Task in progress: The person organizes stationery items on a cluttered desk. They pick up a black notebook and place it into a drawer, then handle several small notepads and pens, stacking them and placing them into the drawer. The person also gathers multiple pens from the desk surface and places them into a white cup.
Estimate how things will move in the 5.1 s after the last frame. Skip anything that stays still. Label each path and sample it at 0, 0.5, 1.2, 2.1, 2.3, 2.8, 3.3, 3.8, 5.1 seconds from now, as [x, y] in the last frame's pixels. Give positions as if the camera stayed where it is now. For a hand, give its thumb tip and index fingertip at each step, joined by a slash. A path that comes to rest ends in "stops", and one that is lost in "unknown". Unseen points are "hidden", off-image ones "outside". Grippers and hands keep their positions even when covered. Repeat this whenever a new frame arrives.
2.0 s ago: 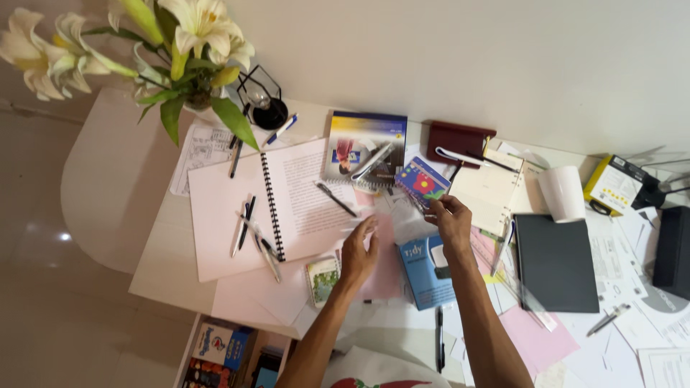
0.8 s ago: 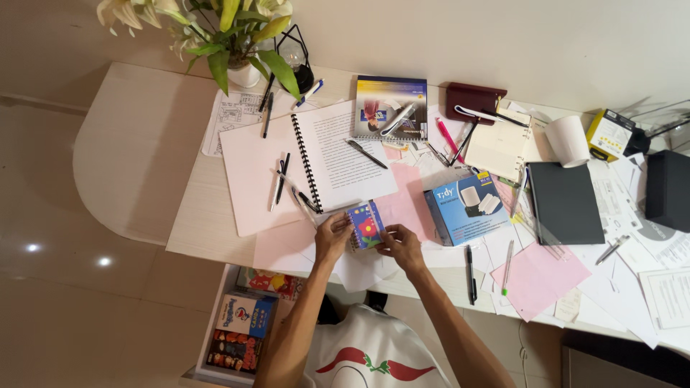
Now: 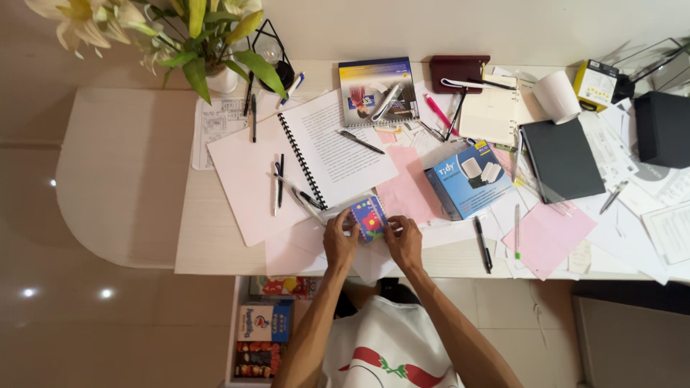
large blue and yellow spiral notebook: [377, 92] [377, 92] [377, 92] [344, 90] [340, 94] stops
sunflower notepad: hidden hidden hidden [388, 111] [388, 111] [385, 119] [392, 122] [400, 146] [375, 220]
left hand: [358, 225]/[348, 208] [353, 212]/[344, 202] [370, 154]/[362, 138] [376, 143]/[370, 125] [377, 143]/[370, 126] [384, 144]/[373, 130] [391, 148]/[378, 125] [388, 159]/[381, 155] [368, 234]/[358, 226]
right hand: [386, 226]/[389, 221] [403, 208]/[404, 208] [407, 139]/[415, 132] [383, 129]/[377, 118] [388, 123]/[383, 118] [392, 121]/[396, 108] [400, 119]/[409, 115] [414, 149]/[411, 148] [385, 213]/[386, 202]

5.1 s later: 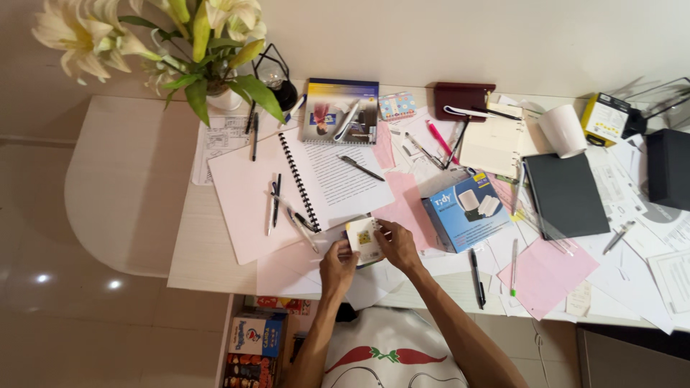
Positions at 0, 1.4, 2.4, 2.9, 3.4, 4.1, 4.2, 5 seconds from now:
light blue patterned notepad: [397, 106] [397, 106] [397, 106] [397, 106] [391, 106] [387, 145] [377, 165] [360, 239]
left hand: [358, 253]/[348, 244] [348, 251]/[349, 242] [347, 243]/[333, 224] [361, 176]/[353, 163] [391, 130]/[377, 114] [374, 159]/[356, 153] [367, 172]/[352, 167] [352, 243]/[336, 229]
right hand: [377, 233]/[379, 221] [377, 244]/[380, 236] [382, 221]/[382, 219] [407, 134]/[408, 131] [406, 113]/[412, 104] [393, 157]/[401, 139] [381, 177]/[389, 159] [370, 237]/[374, 227]

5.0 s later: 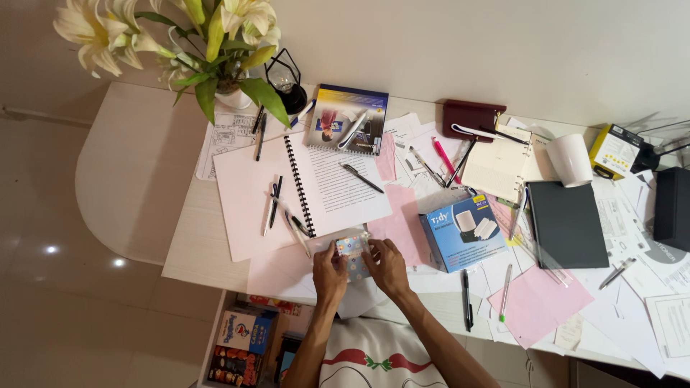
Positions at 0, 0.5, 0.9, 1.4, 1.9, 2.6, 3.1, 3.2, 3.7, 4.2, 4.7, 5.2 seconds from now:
light blue patterned notepad: [354, 253] [357, 250] [355, 254] [348, 266] [304, 294] [259, 313] [288, 326] [291, 324] [288, 321] stops
left hand: [346, 256]/[332, 241] [349, 256]/[335, 243] [345, 256]/[341, 245] [338, 270]/[330, 258] [299, 295]/[295, 281] [262, 323]/[262, 319] [298, 334]/[293, 336] [304, 332]/[298, 335] [304, 328]/[294, 329] [299, 327]/[286, 327] [299, 326]/[284, 325] [308, 321]/[296, 316]
right hand: [364, 253]/[369, 242] [365, 249]/[373, 239] [366, 250]/[370, 249] [361, 264]/[368, 260] [318, 288]/[330, 272] [278, 300]/[281, 286] [301, 313]/[300, 300] [303, 312]/[303, 299] [303, 309]/[302, 295] [300, 306]/[297, 294] [310, 310]/[297, 297] [301, 310]/[301, 306]

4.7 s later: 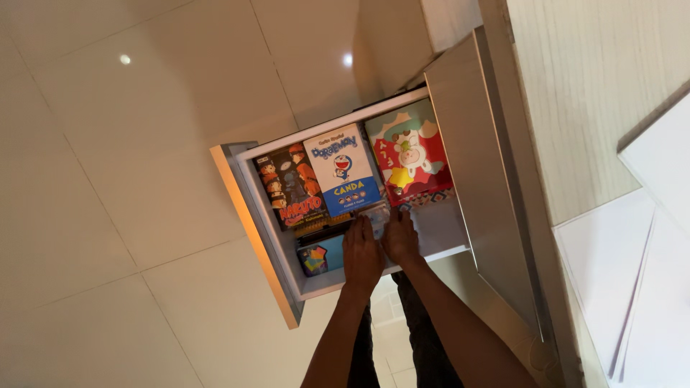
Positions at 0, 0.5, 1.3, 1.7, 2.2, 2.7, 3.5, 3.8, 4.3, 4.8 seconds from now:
light blue patterned notepad: [376, 221] [375, 222] [392, 239] [392, 239] [392, 239] [392, 239] hidden hidden hidden hidden
left hand: [374, 240]/[365, 217] [379, 245]/[377, 224] [384, 256]/[381, 234] [392, 275]/[384, 246] [408, 334]/[405, 289] outside outside outside outside outside
right hand: [387, 233]/[394, 207] [387, 226]/[389, 220] [402, 226]/[406, 216] [412, 256]/[428, 232] [452, 362]/[485, 328] outside outside outside outside outside

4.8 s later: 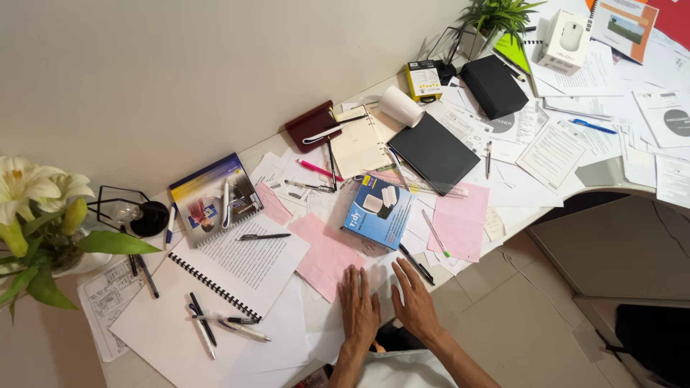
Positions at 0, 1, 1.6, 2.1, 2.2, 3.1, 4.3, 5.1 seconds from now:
white cup: [401, 107] [401, 107] [401, 107] [401, 107] [401, 107] [402, 115] [436, 146] [420, 148]
left hand: [375, 295]/[360, 270] [390, 285]/[381, 261] [427, 221]/[413, 198] [432, 187]/[413, 170] [431, 182]/[410, 165] [417, 158]/[398, 153] [440, 159]/[422, 142] [436, 176]/[425, 164]
right hand: [394, 288]/[394, 263] [417, 275]/[421, 250] [439, 205]/[442, 179] [431, 157]/[435, 134] [429, 150]/[433, 128] [410, 127]/[411, 128] [436, 167]/[438, 144] [458, 162]/[458, 143]

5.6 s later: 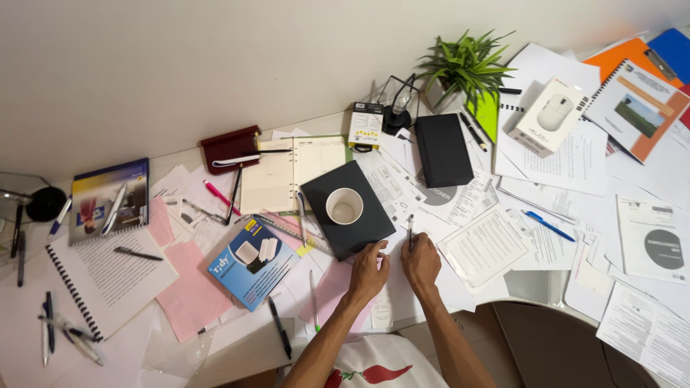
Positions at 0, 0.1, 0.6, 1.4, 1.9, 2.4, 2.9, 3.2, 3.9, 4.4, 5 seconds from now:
clear gray pen: [411, 230] [408, 229] [391, 222] [351, 204] [348, 221] [336, 220] [333, 211] stops
left hand: [386, 256]/[385, 242] [389, 257]/[386, 241] [383, 246]/[386, 222] [340, 223]/[345, 205] [336, 226]/[344, 209] [334, 228]/[340, 208] [338, 244]/[347, 225] [357, 269]/[368, 253] [453, 345]/[464, 327] [476, 361]/[485, 343] [488, 301]/[493, 283]
right hand: [407, 241]/[414, 242] [408, 243]/[414, 243] [389, 233]/[392, 225] [348, 215]/[354, 206] [343, 220]/[350, 210] [343, 222]/[349, 215] [359, 245]/[366, 240] [377, 267]/[383, 262] [466, 343]/[473, 337] [498, 363]/[504, 357] [512, 304]/[517, 297]

